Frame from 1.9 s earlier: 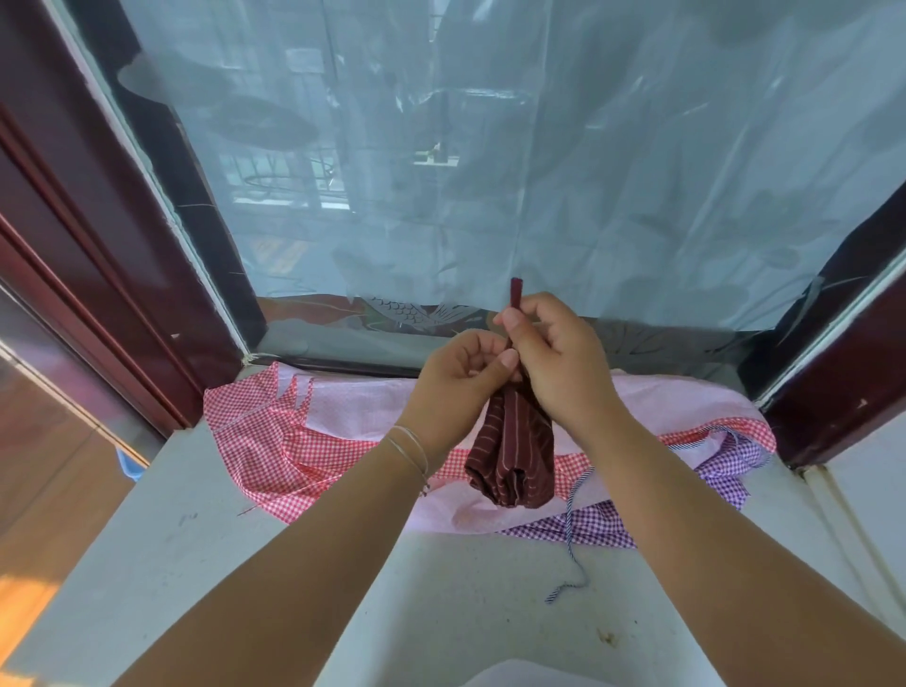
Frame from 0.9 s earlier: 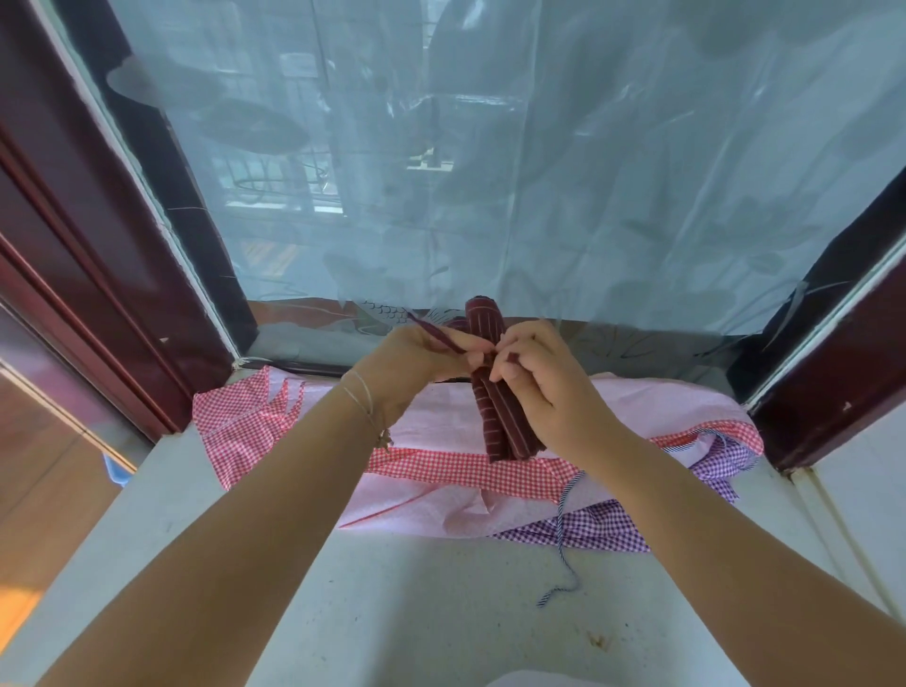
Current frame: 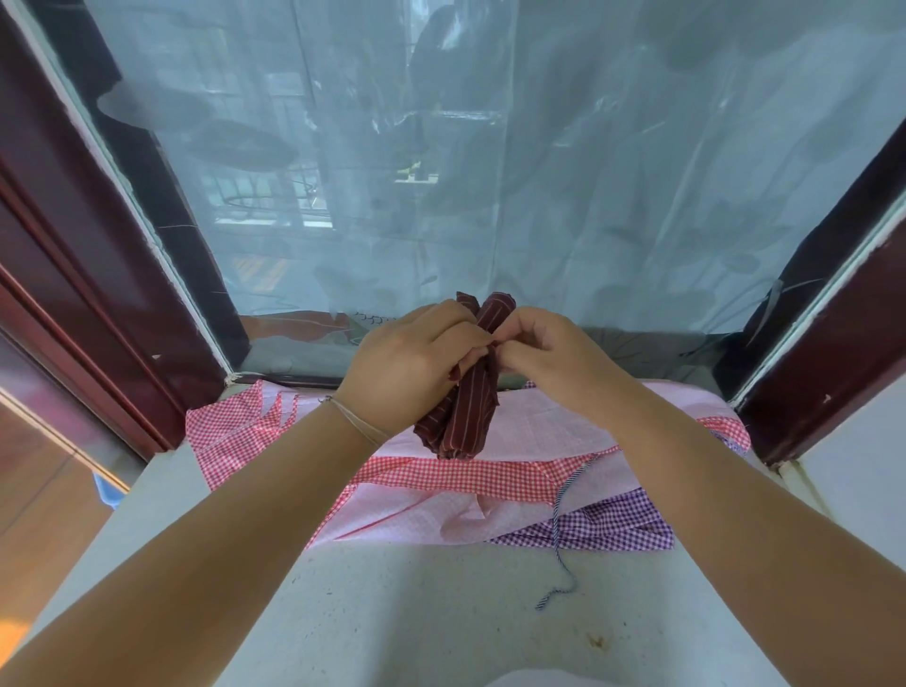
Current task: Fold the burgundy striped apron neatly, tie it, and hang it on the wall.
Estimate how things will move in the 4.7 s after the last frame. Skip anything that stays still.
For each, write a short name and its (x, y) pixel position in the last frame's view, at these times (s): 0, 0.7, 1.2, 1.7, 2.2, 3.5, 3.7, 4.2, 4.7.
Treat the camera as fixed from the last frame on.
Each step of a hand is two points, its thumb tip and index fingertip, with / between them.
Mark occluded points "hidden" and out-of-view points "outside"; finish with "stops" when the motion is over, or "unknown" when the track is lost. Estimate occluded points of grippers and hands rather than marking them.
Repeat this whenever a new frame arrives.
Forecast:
burgundy striped apron: (474, 382) (479, 390) (497, 412) (474, 433) (474, 408) (514, 399) (514, 382) (522, 360) (604, 371)
left hand: (475, 340)/(478, 339) (440, 359)/(447, 368) (482, 336)/(495, 371) (490, 383)/(490, 378) (482, 362)/(479, 363) (504, 356)/(502, 357) (510, 331)/(514, 336) (503, 313)/(499, 327) (617, 327)/(611, 331)
right hand: (494, 346)/(488, 348) (505, 373)/(524, 405) (487, 357)/(514, 392) (474, 364)/(485, 368) (488, 362)/(491, 371) (509, 362)/(497, 361) (516, 343)/(524, 350) (553, 335)/(565, 344) (616, 364)/(638, 339)

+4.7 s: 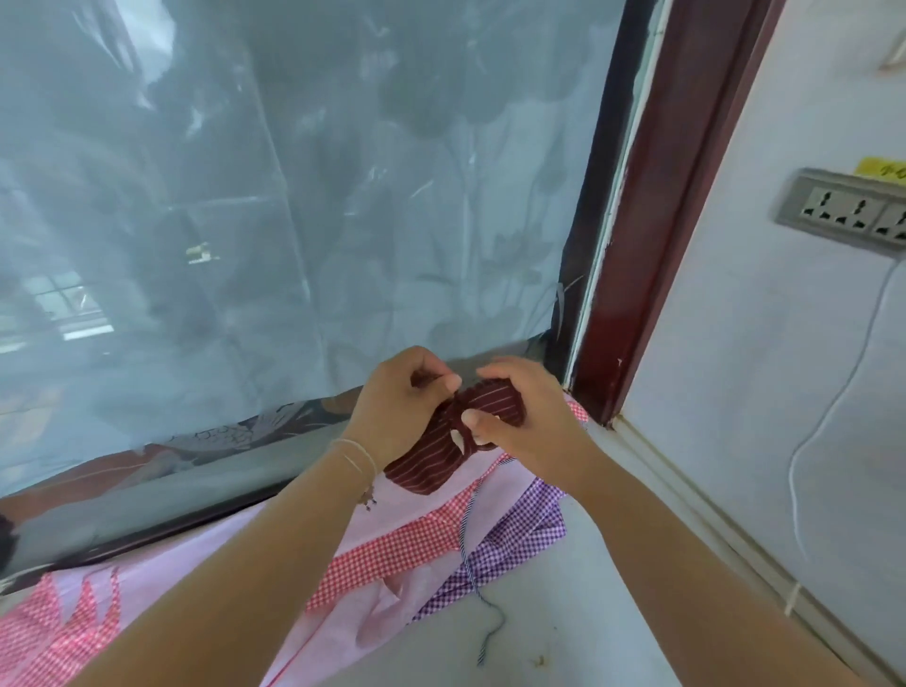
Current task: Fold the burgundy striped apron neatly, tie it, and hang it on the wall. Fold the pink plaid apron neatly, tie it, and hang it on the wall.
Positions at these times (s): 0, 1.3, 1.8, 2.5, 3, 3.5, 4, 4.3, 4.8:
burgundy striped apron: (453, 429) outside outside hidden hidden hidden hidden hidden hidden
left hand: (453, 376)/(449, 383) outside outside unknown
right hand: (464, 411)/(474, 379) outside outside unknown

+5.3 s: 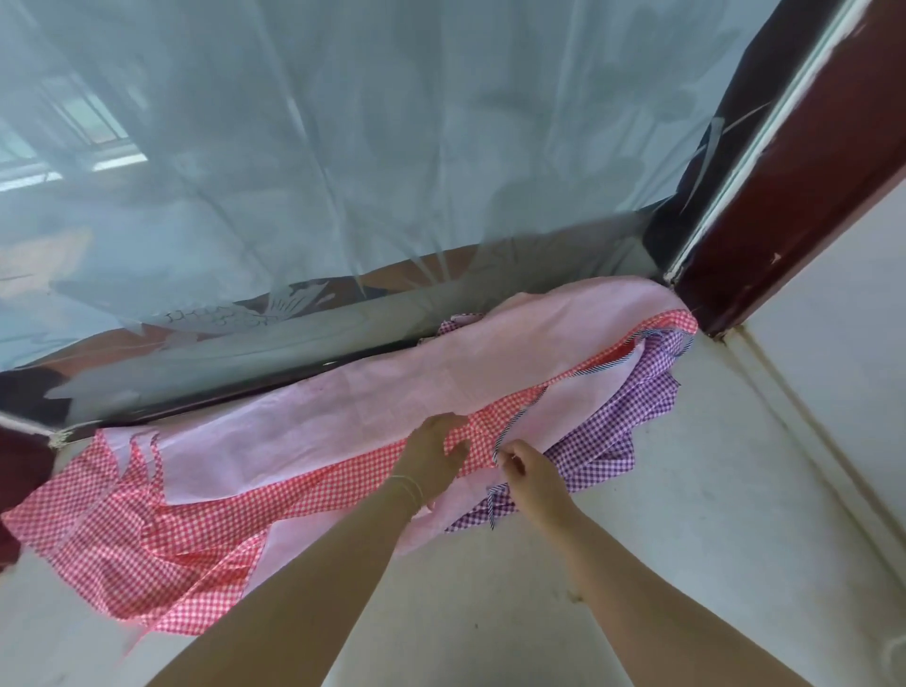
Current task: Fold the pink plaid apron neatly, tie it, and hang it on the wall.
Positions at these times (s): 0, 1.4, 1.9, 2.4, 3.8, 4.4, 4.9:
pink plaid apron: (354, 453) (472, 544) (302, 666) outside hidden hidden hidden
left hand: (463, 440)/(471, 422) (446, 380)/(460, 407) (207, 472)/(281, 473) (198, 445)/(290, 438) (447, 510)/(453, 550) (362, 506)/(353, 545) (352, 503)/(339, 552)
right hand: (500, 454)/(498, 459) (544, 402)/(567, 410) (618, 407)/(622, 394) (503, 455)/(491, 445) (467, 540)/(452, 547) (444, 520)/(431, 517) (371, 486)/(377, 485)

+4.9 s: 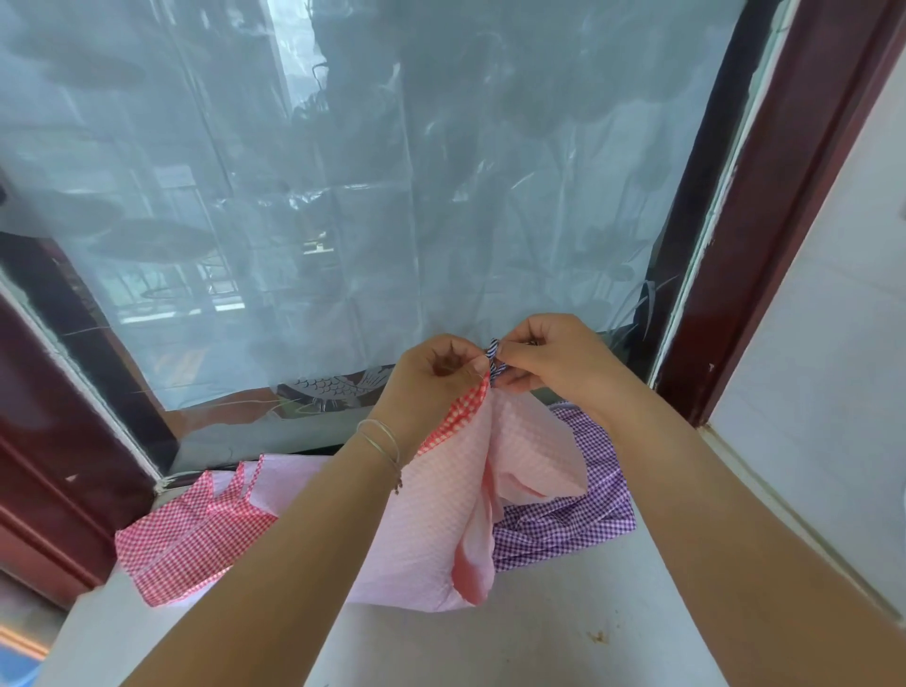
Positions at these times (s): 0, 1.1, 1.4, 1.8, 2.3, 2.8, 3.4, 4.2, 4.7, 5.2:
pink plaid apron: (422, 510) (443, 470) (445, 464) (442, 458) (436, 460) (450, 474) (480, 465) (536, 392) (459, 292) (499, 276)
left hand: (485, 362)/(486, 364) (476, 312)/(480, 333) (496, 315)/(499, 337) (496, 320)/(496, 336) (470, 323)/(477, 330) (518, 346)/(512, 342) (524, 365)/(521, 332) (537, 298)/(525, 294) outside outside
right hand: (495, 349)/(495, 353) (493, 307)/(476, 299) (514, 293)/(512, 302) (526, 292)/(523, 297) (545, 293)/(534, 283) (497, 350)/(499, 348) (537, 299)/(538, 298) (624, 105)/(616, 112) (595, 132)/(603, 135) (667, 4)/(654, 31)

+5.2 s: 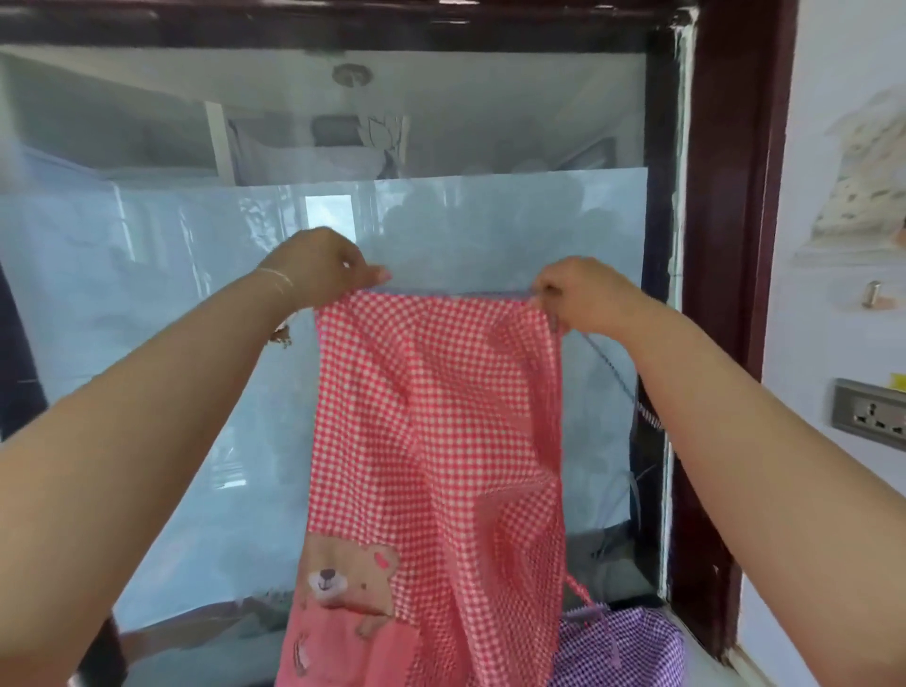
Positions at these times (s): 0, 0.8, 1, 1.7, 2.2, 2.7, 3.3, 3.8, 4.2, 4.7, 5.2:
pink plaid apron: (432, 510) (411, 624) (403, 644) outside outside (365, 675) (380, 606) (382, 641) (348, 668) outside outside
left hand: (391, 277)/(364, 293) (468, 414)/(461, 424) (457, 434)/(462, 443) (372, 506)/(381, 516) (341, 471)/(350, 472) (362, 447)/(371, 450) (263, 425)/(272, 421) (224, 462)/(235, 459) (189, 474)/(203, 478) (222, 454)/(231, 457) (214, 467)/(230, 472)
right hand: (543, 303)/(540, 316) (448, 399)/(451, 403) (446, 420)/(448, 417) (381, 467)/(399, 482) (377, 528)/(387, 520) (399, 544)/(393, 559) (477, 461)/(487, 477) (456, 535)/(476, 559) (435, 542)/(478, 566) (414, 654)/(442, 679) (444, 610)/(465, 654)

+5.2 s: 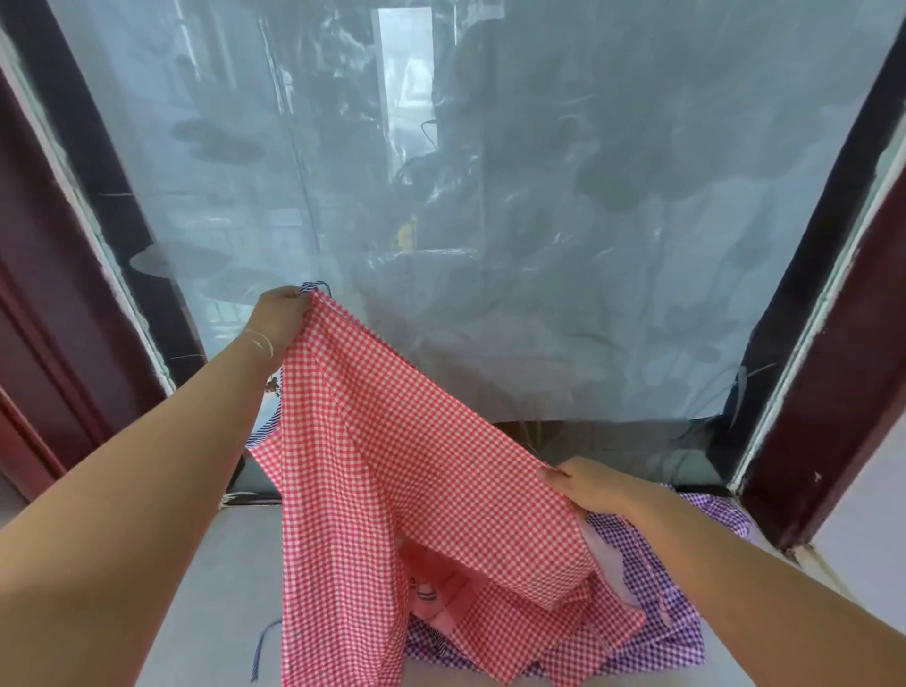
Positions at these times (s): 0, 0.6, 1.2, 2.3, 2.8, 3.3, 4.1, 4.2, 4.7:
pink plaid apron: (425, 517) (432, 522) (430, 526) (456, 577) (434, 573) (405, 630) (321, 655) (322, 645) (391, 659)
left hand: (309, 300)/(325, 307) (281, 333)/(296, 337) (276, 338)/(286, 340) (511, 415)/(495, 428) (486, 396)/(482, 408) (427, 467)/(429, 476) (350, 425)/(362, 439) (354, 411)/(364, 425) (353, 343)/(361, 347)
right hand: (532, 466)/(549, 506) (554, 428)/(558, 441) (556, 437)/(562, 445) (535, 456)/(536, 465) (528, 377)/(539, 406) (464, 399)/(471, 429) (380, 473)/(381, 492) (377, 485)/(377, 508) (536, 545)/(560, 587)

